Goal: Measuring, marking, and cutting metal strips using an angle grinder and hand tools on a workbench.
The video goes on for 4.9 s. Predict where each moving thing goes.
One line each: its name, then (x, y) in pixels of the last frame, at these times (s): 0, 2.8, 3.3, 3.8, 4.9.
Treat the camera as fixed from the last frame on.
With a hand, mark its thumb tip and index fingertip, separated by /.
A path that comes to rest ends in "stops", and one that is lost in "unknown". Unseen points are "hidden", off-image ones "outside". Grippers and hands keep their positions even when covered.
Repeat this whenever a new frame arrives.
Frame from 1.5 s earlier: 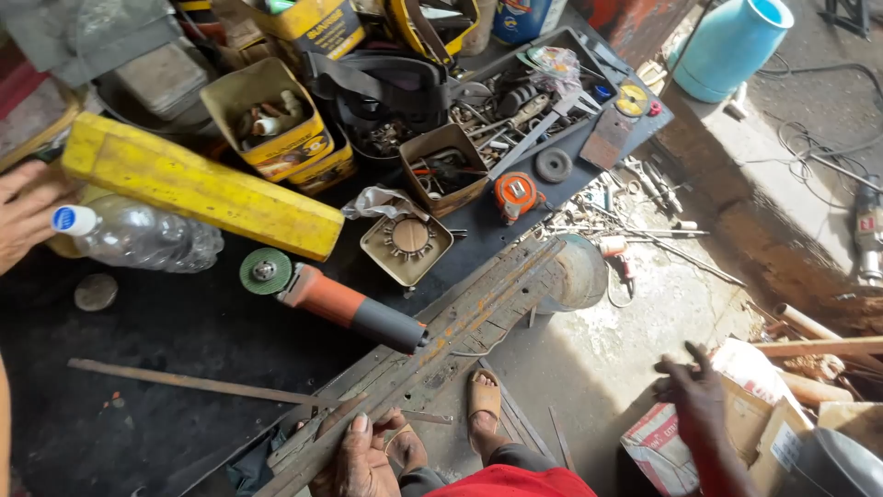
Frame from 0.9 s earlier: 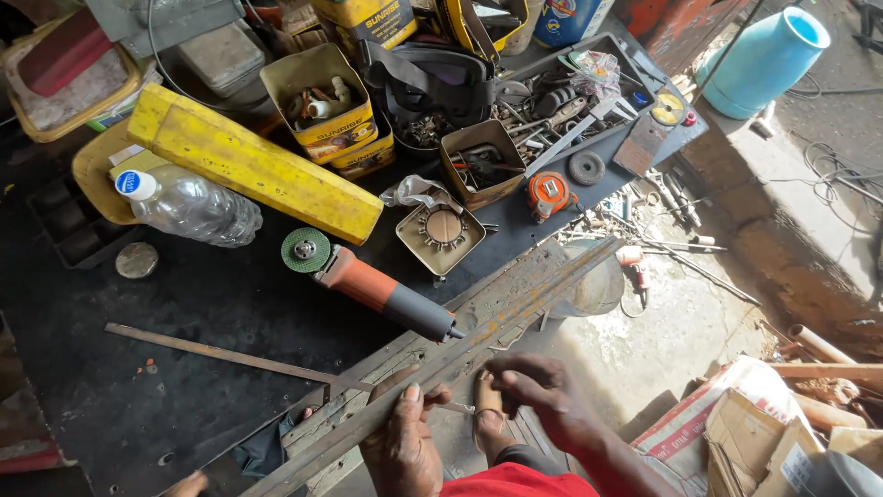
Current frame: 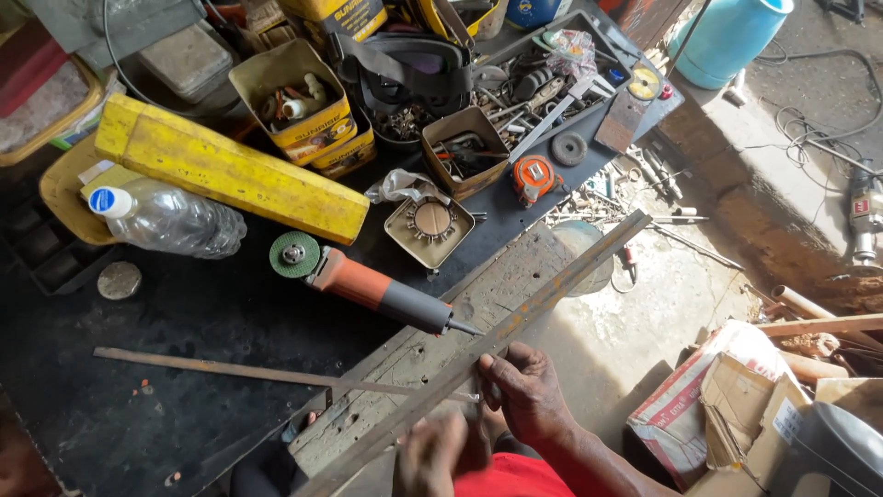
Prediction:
bundle of rusty metal strips: (469, 362) (475, 399) (472, 397) (472, 395) (533, 275)
right hand: (484, 358)/(499, 381) (540, 278)/(545, 261) (533, 275)/(543, 262) (530, 274)/(536, 263) (564, 427)/(509, 414)

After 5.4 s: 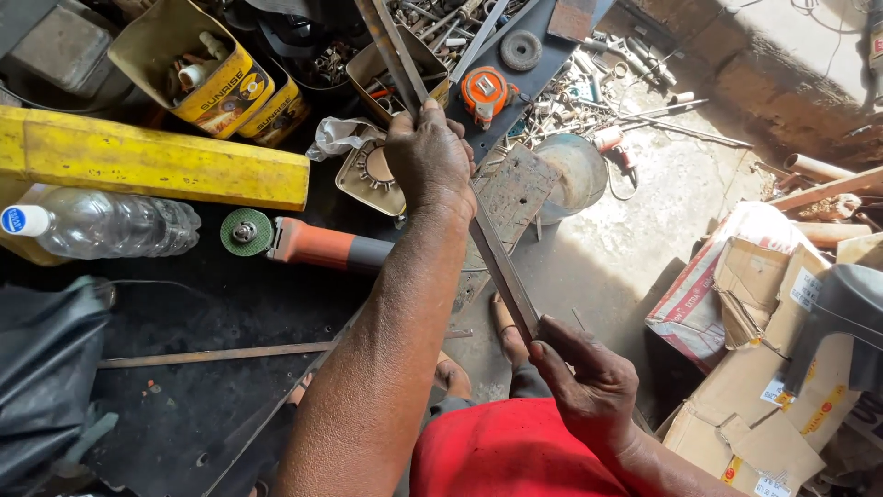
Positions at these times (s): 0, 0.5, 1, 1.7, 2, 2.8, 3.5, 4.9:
bundle of rusty metal strips: (448, 173) (453, 173) (450, 174) (471, 201) (476, 264) (364, 345) (339, 346) (427, 241)
locking pliers: (432, 147) (432, 147) (432, 147) (432, 147) (432, 147) (432, 147) (401, 157) (665, 239)
shallow square tin with cardboard gear template: (373, 173) (373, 173) (373, 173) (373, 173) (373, 173) (373, 173) (353, 180) (358, 186)
left hand: (427, 102)/(444, 117) (429, 109)/(445, 117) (430, 117)/(446, 131) (473, 236)/(484, 255) (478, 296)/(480, 309) (368, 371)/(374, 397) (343, 372)/(353, 395) (429, 259)/(423, 282)
right hand: (537, 351)/(549, 323) (540, 351)/(550, 326) (531, 356)/(539, 334) (546, 227)/(537, 227) (530, 156)/(520, 152) (445, 167)/(432, 149) (434, 164)/(431, 162) (729, 244)/(620, 220)

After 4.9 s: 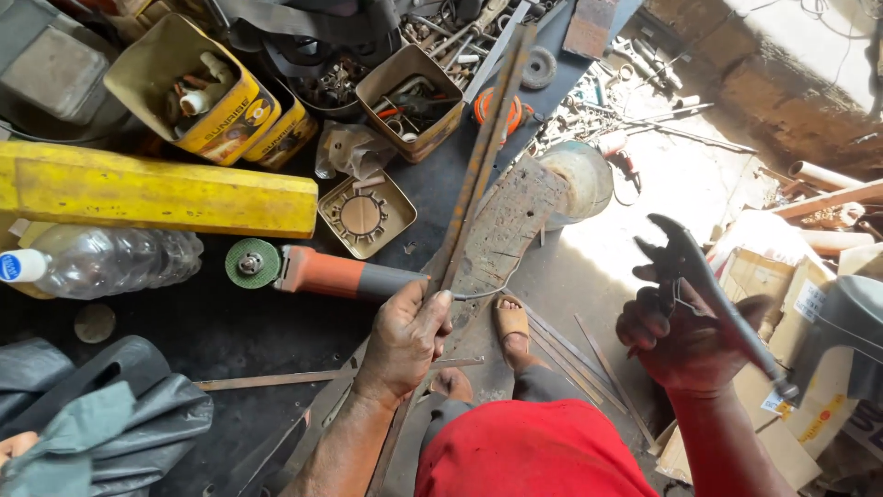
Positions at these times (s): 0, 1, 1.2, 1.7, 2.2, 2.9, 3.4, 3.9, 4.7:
bundle of rusty metal strips: (444, 276) (507, 308) (511, 309) (505, 314) (506, 313) (510, 310) (521, 303) (536, 243) (532, 258)
locking pliers: (704, 297) (552, 330) (550, 335) (545, 338) (545, 339) (546, 336) (550, 337) (559, 291) (571, 307)
left hand: (446, 294)/(440, 319) (507, 319)/(511, 336) (508, 325)/(512, 343) (505, 327)/(511, 342) (504, 327)/(510, 343) (507, 326)/(512, 343) (520, 317)/(517, 319) (568, 399)/(547, 350) (588, 402)/(568, 336)
right hand: (766, 298)/(647, 261) (549, 357)/(531, 316) (550, 358)/(530, 309) (549, 360)/(530, 318) (550, 358)/(531, 321) (545, 353)/(526, 315) (537, 362)/(537, 346) (536, 306)/(534, 299) (543, 312)/(546, 318)

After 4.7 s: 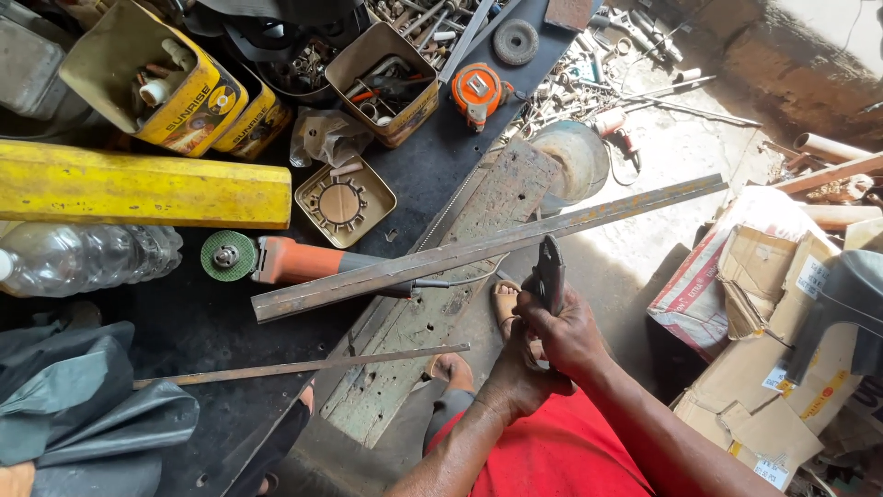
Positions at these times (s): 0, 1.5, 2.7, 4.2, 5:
bundle of rusty metal strips: (510, 240) (553, 263) (554, 276) (458, 283) (422, 336)
locking pliers: (546, 290) (608, 312) (608, 325) (486, 347) (415, 396)
left hand: (569, 385)/(550, 319) (418, 317)/(407, 283) (400, 341)/(398, 325) (439, 284)/(458, 269) (378, 345)/(400, 333)
right hand: (522, 295)/(526, 302) (581, 311)/(606, 338) (581, 324)/(601, 346) (495, 380)/(484, 355) (637, 256)/(614, 228)

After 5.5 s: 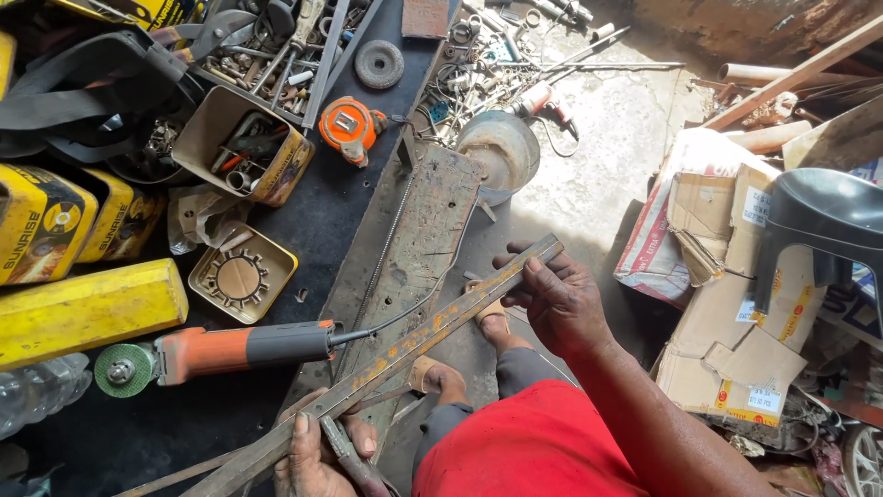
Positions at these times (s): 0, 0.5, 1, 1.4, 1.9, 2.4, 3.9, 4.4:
bundle of rusty metal strips: (331, 405) (338, 353) (340, 301) (344, 301) (369, 308) (422, 305) (476, 319) (547, 306)
locking pliers: (353, 461) (359, 433) (341, 410) (343, 413) (369, 413) (441, 402) (479, 400) (535, 343)
left hand: (302, 416)/(326, 397) (323, 349)/(368, 358) (339, 284)/(368, 319) (347, 286)/(372, 319) (388, 315)/(391, 360) (391, 292)/(407, 315) (363, 253)/(331, 231) (501, 354)/(489, 348)
right hand: (529, 263)/(510, 249) (550, 285)/(547, 269) (546, 330)/(541, 315) (548, 334)/(549, 320) (550, 364)/(549, 338) (554, 363)/(562, 385) (585, 377)/(591, 397) (617, 353)/(623, 377)

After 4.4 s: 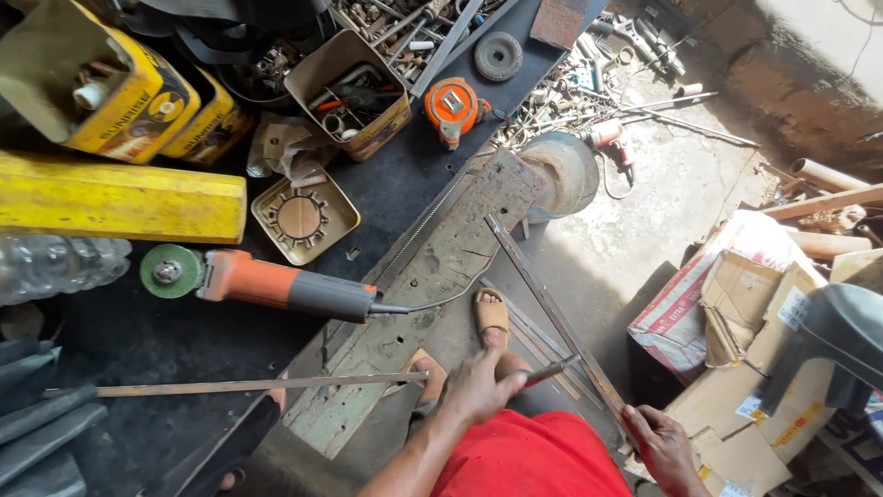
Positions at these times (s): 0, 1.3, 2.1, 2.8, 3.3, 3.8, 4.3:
bundle of rusty metal strips: (568, 340) (621, 357) (546, 231) (514, 205) (498, 175) (502, 173) (520, 175)
locking pliers: (546, 371) (581, 392) (544, 277) (524, 236) (498, 221) stops
left hand: (519, 373)/(506, 363) (488, 398)/(479, 380) (429, 409)/(419, 405) (497, 356)/(488, 361) (521, 358)/(508, 359) (497, 352)/(481, 344) (294, 259)/(248, 290)
right hand: (626, 407)/(626, 433) (670, 427)/(674, 451) (620, 253)/(636, 263) (571, 203)/(579, 203) (533, 173)/(526, 167) (540, 178)/(541, 172) (652, 286)/(652, 280)

